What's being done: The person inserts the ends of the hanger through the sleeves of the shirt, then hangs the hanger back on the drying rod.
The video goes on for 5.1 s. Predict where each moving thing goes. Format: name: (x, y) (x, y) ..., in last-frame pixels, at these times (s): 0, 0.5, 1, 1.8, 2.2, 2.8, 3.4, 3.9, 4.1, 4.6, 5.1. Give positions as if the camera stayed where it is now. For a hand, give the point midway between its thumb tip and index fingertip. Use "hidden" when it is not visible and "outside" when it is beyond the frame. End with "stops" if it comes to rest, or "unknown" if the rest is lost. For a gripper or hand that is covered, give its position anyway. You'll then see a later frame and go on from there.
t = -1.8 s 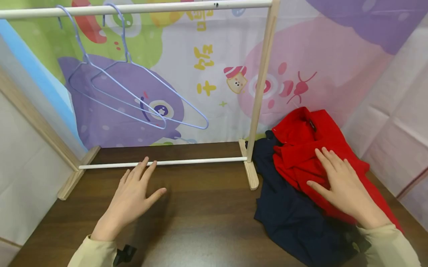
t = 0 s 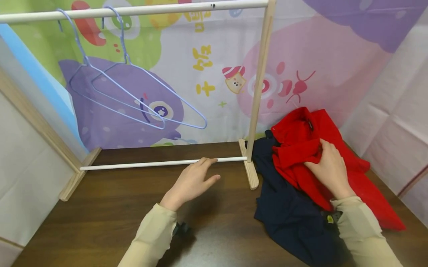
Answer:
red collared shirt: (317, 156) (315, 156) (317, 156) (325, 155) (326, 156) (327, 166) (321, 173) (322, 174) (319, 175) (313, 181) (303, 181)
left hand: (217, 166) (236, 166) (255, 163) (266, 157) (268, 153) (259, 148) (258, 153) (258, 161) (258, 159) (248, 145) (238, 149)
right hand: (307, 149) (298, 147) (293, 149) (299, 154) (290, 156) (278, 172) (267, 197) (270, 200) (267, 207) (266, 214) (296, 166)

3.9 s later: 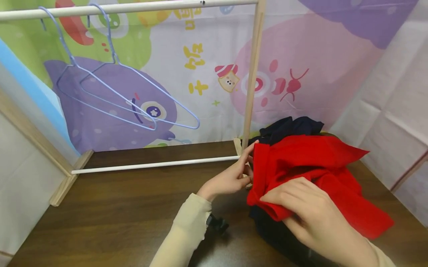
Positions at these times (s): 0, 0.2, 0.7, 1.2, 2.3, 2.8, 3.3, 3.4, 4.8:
red collared shirt: (314, 174) (312, 175) (307, 180) (297, 180) (293, 180) (283, 186) (269, 189) (267, 189) (233, 220)
left hand: (253, 160) (252, 158) (242, 144) (231, 148) (244, 159) (224, 154) (214, 160) (208, 160) (196, 172)
right hand: (263, 200) (260, 208) (260, 216) (290, 165) (286, 157) (270, 175) (267, 163) (266, 163) (252, 171)

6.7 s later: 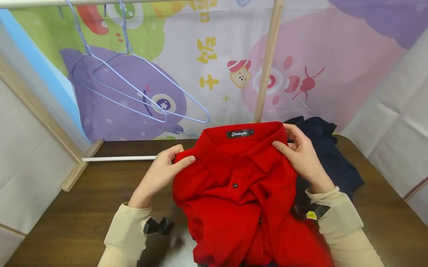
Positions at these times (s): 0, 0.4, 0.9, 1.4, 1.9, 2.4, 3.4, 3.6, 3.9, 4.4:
red collared shirt: (244, 203) (244, 203) (242, 204) (243, 204) (234, 206) (237, 208) (241, 207) (241, 206) (238, 203) (236, 206)
left hand: (186, 160) (176, 162) (172, 162) (164, 168) (153, 158) (165, 169) (211, 165) (209, 160) (199, 137) (202, 141)
right hand: (270, 135) (274, 135) (279, 134) (283, 133) (282, 134) (268, 141) (271, 137) (271, 135) (267, 136) (262, 140)

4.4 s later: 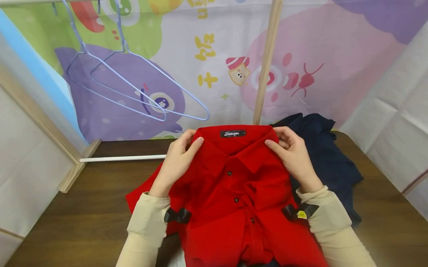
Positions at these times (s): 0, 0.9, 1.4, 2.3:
right hand: (262, 137) (247, 116) (203, 101) (180, 94)

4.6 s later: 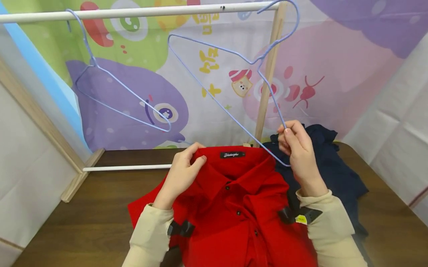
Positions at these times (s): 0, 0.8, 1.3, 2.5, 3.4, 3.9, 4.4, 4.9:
light blue wire hanger: (237, 93) (244, 94) (251, 100) (257, 108) (249, 111) (244, 79) (226, 96) (220, 112)
right hand: (276, 131) (287, 129) (290, 133) (294, 128) (286, 130) (271, 105) (262, 115) (258, 121)

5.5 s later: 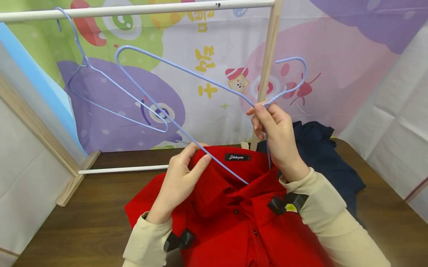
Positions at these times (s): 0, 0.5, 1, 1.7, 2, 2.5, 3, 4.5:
light blue wire hanger: (221, 122) (219, 121) (222, 134) (228, 143) (228, 144) (231, 148) (238, 154) (255, 167)
left hand: (210, 151) (205, 151) (198, 148) (192, 146) (192, 147) (190, 146) (183, 144) (175, 143)
right hand: (250, 112) (250, 107) (253, 122) (258, 130) (266, 131) (272, 134) (285, 135) (297, 145)

